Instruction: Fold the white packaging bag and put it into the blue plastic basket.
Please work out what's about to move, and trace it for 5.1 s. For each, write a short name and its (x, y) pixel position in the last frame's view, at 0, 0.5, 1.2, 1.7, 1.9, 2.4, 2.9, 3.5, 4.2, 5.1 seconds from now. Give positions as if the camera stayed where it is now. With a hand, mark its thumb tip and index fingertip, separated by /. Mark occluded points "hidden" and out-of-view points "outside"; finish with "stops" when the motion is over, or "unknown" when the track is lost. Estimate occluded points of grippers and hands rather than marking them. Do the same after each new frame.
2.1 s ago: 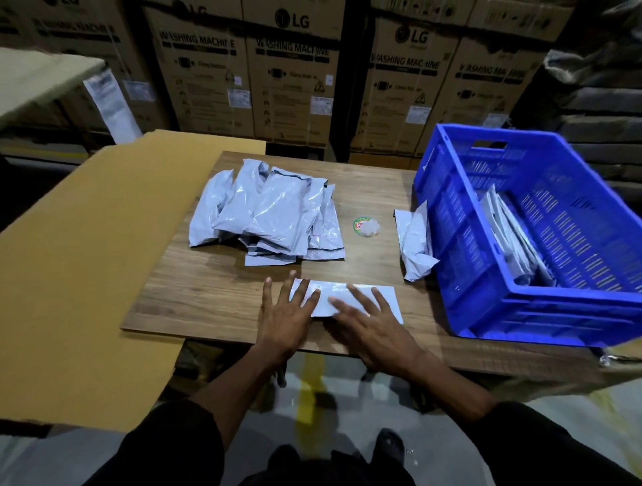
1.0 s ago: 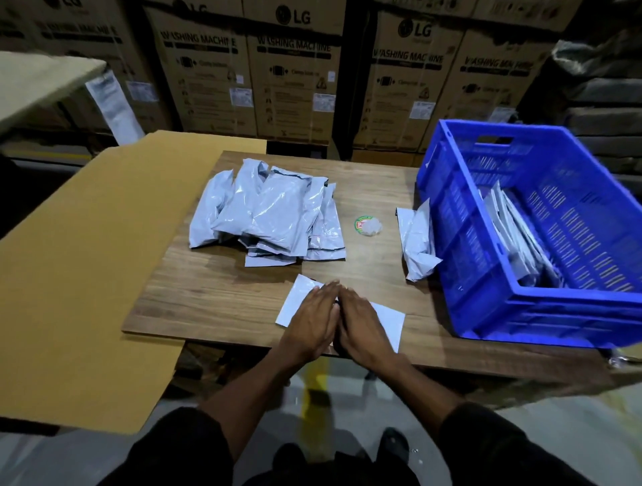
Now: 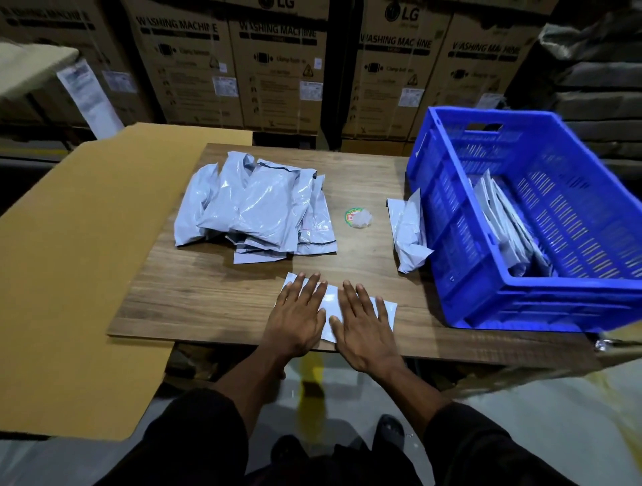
white plastic packaging bag: (337, 311) (339, 317) (332, 313) (331, 316) (330, 315) (336, 304) (341, 296) (452, 177) (546, 214) hidden
left hand: (320, 311)/(320, 289) (319, 315)/(307, 288) (316, 310)/(317, 293) (304, 312)/(303, 287) (290, 313)/(290, 287) (308, 323)/(295, 286) (284, 300)/(312, 282) (354, 308)/(343, 290) (379, 294)/(365, 276) (364, 301)/(359, 281)
right hand: (336, 318)/(343, 293) (358, 326)/(364, 293) (324, 313)/(326, 294) (350, 318)/(349, 291) (348, 317)/(351, 287) (335, 321)/(338, 324) (346, 332)/(348, 337) (460, 197)/(446, 183) (553, 223)/(541, 220) (384, 216)/(383, 211)

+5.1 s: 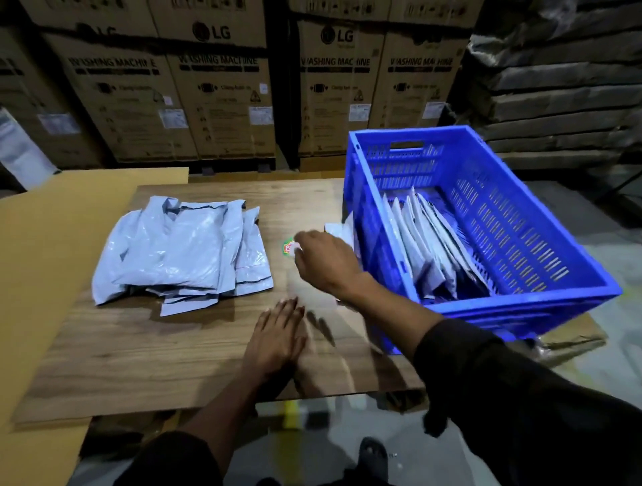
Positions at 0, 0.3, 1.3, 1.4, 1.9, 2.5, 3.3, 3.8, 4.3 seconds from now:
white plastic packaging bag: (342, 238) (342, 254) (272, 329) (271, 330) (274, 336) (261, 337) (263, 333) (278, 323) (273, 325)
left hand: (301, 337)/(298, 315) (277, 351)/(280, 327) (252, 342)/(263, 313) (253, 348)/(259, 315) (242, 357)/(251, 328) (288, 363)/(280, 327) (288, 367)/(280, 326) (287, 367)/(286, 332) (284, 375)/(283, 340)
right hand: (302, 251)/(303, 246) (337, 286)/(336, 270) (315, 366)/(299, 343) (316, 364)/(302, 337) (295, 376)/(302, 331) (289, 361)/(291, 328) (320, 321)/(316, 307) (289, 342)/(287, 313) (277, 324)/(287, 295)

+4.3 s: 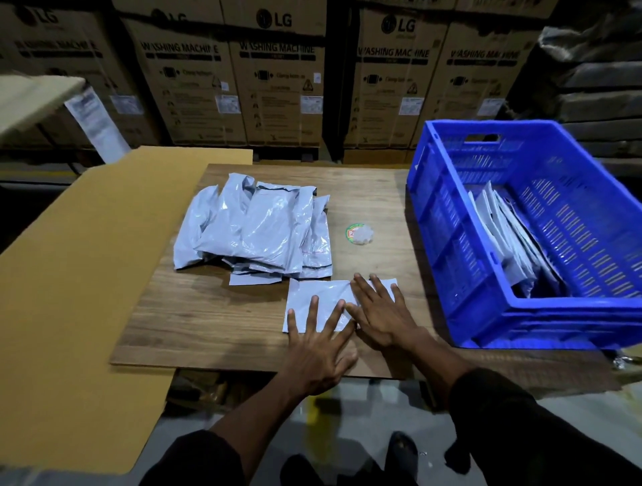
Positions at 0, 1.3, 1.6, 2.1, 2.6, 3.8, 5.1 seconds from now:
white plastic packaging bag: (341, 306) (332, 317) (326, 316) (331, 318) (335, 322) stops
left hand: (352, 354)/(350, 321) (341, 337)/(338, 307) (353, 329)/(356, 297) (369, 334)/(376, 306) (341, 327)/(340, 307) (311, 322)/(301, 304) (316, 333)/(310, 307)
right hand: (348, 304)/(355, 278) (359, 336)/(367, 297) (372, 338)/(378, 304) (376, 352)/(389, 322) (354, 329)/(349, 306) (356, 328)/(358, 305) (333, 345)/(337, 315)

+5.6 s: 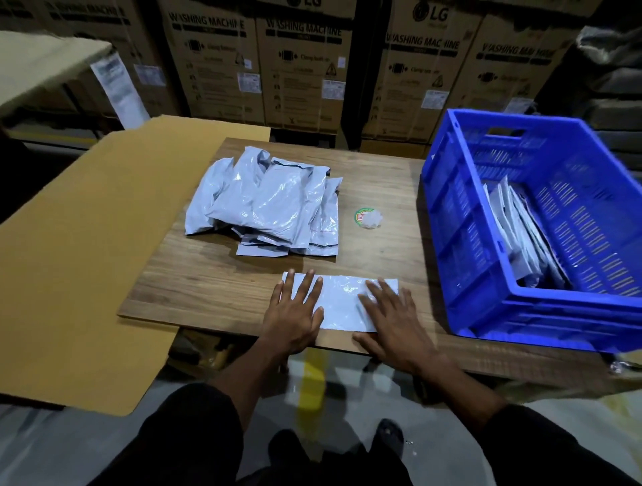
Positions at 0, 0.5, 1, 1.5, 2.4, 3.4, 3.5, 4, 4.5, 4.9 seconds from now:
white plastic packaging bag: (340, 303) (338, 298) (328, 282) (337, 309) (339, 308) (340, 307) (340, 308) (336, 307) (341, 306) (340, 298)
left hand: (317, 310)/(315, 284) (322, 315)/(327, 296) (319, 295)/(311, 257) (335, 316)/(330, 296) (339, 313)/(337, 289) (323, 298)/(317, 282) (323, 294)/(325, 283) (322, 308)/(319, 284) (323, 310)/(317, 282) (313, 310)/(325, 293)
right hand: (356, 334)/(363, 297) (355, 315)/(357, 312) (357, 314)/(351, 310) (373, 290)/(361, 280) (346, 322)/(347, 298) (364, 315)/(377, 290) (345, 321)/(346, 300) (348, 327)/(359, 295) (358, 337)/(361, 327) (360, 323)/(358, 313)

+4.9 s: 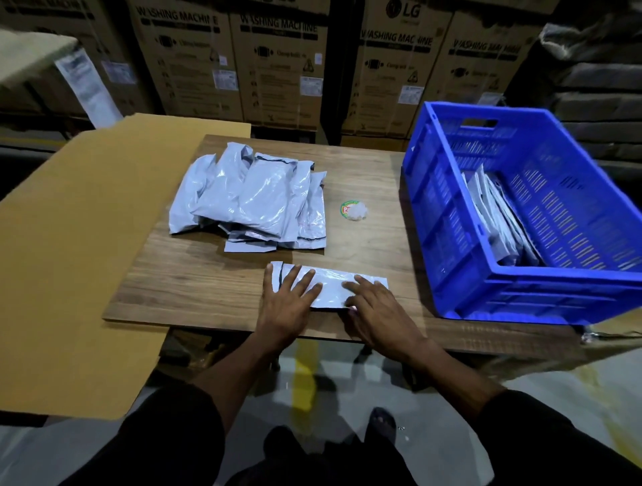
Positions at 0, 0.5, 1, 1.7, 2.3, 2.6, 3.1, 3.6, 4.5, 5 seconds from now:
white plastic packaging bag: (330, 289) (316, 267) (449, 155) (543, 202) hidden hidden hidden hidden hidden hidden
white plastic packaging bag: (264, 194) (264, 194) (264, 194) (264, 194) (264, 194) (264, 194) (266, 189) (301, 249) (332, 288) (331, 291)
left hand: (304, 302)/(315, 285) (301, 281)/(300, 244) (354, 302)/(348, 284) (389, 289)/(376, 275) (350, 293)/(343, 277) (297, 297)/(290, 283) (278, 291)/(270, 275) (290, 288)/(271, 250) (324, 293)/(318, 275) (321, 292)/(319, 272)
right hand: (352, 311)/(349, 302) (352, 301)/(343, 289) (461, 191)/(451, 168) (555, 225)/(543, 222) (445, 170)/(440, 167) (305, 217)/(308, 204) (251, 220)/(248, 191) (327, 281)/(318, 278) (335, 295)/(334, 275) (334, 301)/(332, 276)

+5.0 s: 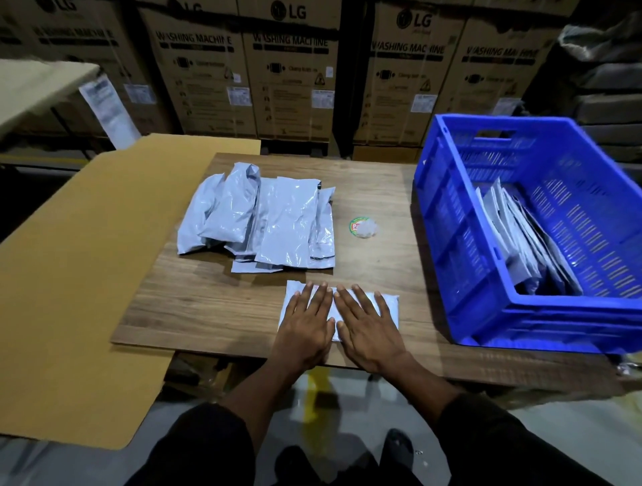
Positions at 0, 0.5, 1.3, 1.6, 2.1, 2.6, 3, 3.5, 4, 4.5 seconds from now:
left hand: (329, 315)/(326, 293) (332, 322)/(328, 296) (309, 305)/(306, 291) (306, 318)/(309, 297) (315, 324)/(310, 299) (320, 329)/(311, 297) (330, 330)/(311, 286) (292, 323)/(309, 295) (325, 333)/(321, 295) (328, 311)/(327, 299)
right hand: (342, 325)/(341, 298) (342, 326)/(342, 301) (356, 320)/(360, 296) (320, 325)/(319, 299) (334, 326)/(341, 301) (362, 328)/(378, 293) (347, 335)/(352, 336) (353, 337)/(349, 335) (374, 306)/(359, 310) (332, 330)/(333, 301)

